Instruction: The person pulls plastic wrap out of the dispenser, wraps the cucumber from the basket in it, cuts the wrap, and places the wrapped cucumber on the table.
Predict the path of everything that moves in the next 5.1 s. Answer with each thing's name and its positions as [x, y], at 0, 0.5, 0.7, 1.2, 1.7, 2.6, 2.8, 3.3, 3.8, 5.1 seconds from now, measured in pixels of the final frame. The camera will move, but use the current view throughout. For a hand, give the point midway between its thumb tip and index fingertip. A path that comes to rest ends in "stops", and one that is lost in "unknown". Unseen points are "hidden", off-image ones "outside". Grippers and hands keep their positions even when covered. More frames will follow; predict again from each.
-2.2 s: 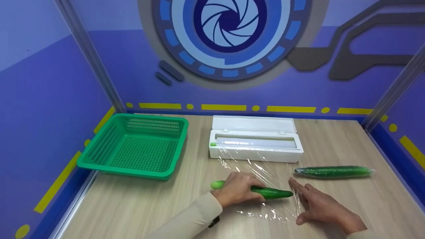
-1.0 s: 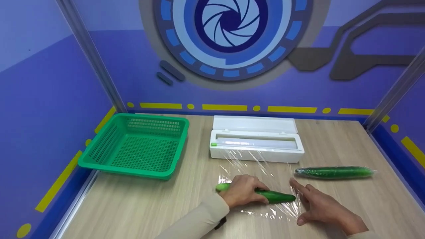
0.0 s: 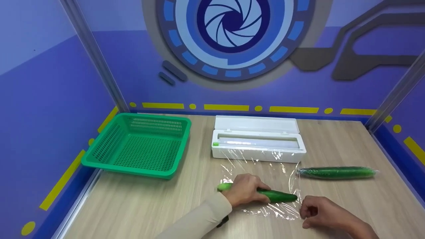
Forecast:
clear plastic wrap sheet: [264, 181] [264, 181] [265, 181] [265, 181] [263, 176] [262, 175] [262, 175] [261, 174] stops
left hand: [272, 198] [272, 198] [272, 198] [272, 198] [272, 198] [273, 198] [272, 198] [262, 200] [231, 204] [222, 185]
right hand: [305, 222] [308, 215] [308, 209] [303, 216] [301, 195] [289, 201] stops

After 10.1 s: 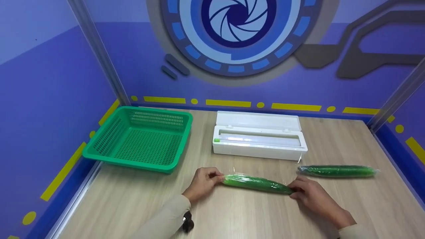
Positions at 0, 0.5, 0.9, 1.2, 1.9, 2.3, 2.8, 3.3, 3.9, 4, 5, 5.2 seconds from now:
green cucumber: [258, 183] [258, 183] [258, 183] [258, 181] [260, 178] [260, 178] [260, 177] [261, 174] stops
left hand: [227, 180] [224, 178] [226, 177] [228, 180] [229, 178] [230, 176] [231, 173] [231, 170] [232, 170] [232, 170] [230, 169] [226, 162]
right hand: [290, 194] [290, 193] [291, 193] [291, 192] [291, 186] [291, 186] [291, 185] [292, 184] [291, 180] stops

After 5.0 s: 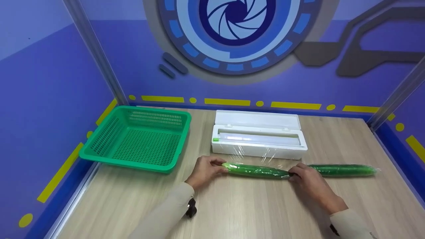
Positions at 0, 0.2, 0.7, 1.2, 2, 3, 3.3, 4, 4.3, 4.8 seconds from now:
left hand: [229, 168] [225, 161] [221, 142] [222, 138] stops
right hand: [290, 178] [290, 178] [290, 178] [290, 178] [290, 179] [268, 150] [257, 142] [233, 139] [226, 141] [219, 142]

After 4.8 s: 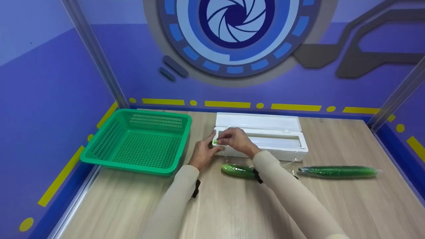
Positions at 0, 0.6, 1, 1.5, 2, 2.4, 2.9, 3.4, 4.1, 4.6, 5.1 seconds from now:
small green cutter slider: [216, 141] [218, 141] [219, 142] [225, 142] [229, 142] [237, 143] [253, 144] [257, 145] [261, 144] [283, 146] [286, 146]
right hand: [220, 144] [223, 145] [224, 145] [229, 145] [231, 145] [240, 146] [255, 147] [260, 148] [265, 148] [286, 150] [290, 150]

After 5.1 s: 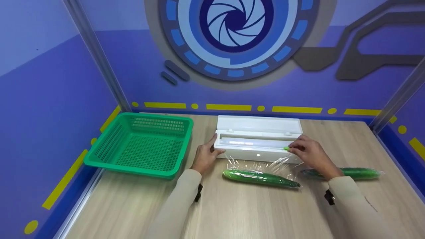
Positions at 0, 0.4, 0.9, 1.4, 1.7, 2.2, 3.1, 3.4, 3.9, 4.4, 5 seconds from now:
clear plastic wrap sheet: [262, 167] [262, 167] [262, 167] [262, 166] [261, 165] [260, 164] [262, 167] [262, 168] [262, 172] [261, 177] [261, 181]
small green cutter slider: [287, 149] [299, 149] [304, 149] hidden hidden hidden [304, 149] stops
left hand: [223, 143] [223, 144] [223, 144] [223, 144] [223, 144] [225, 153] [228, 155] [227, 157] [227, 166] [225, 178] [224, 189]
right hand: [291, 152] [304, 153] [308, 152] [300, 156] [301, 157] [298, 158] [300, 161] [301, 162] [306, 172] [306, 184] [305, 194]

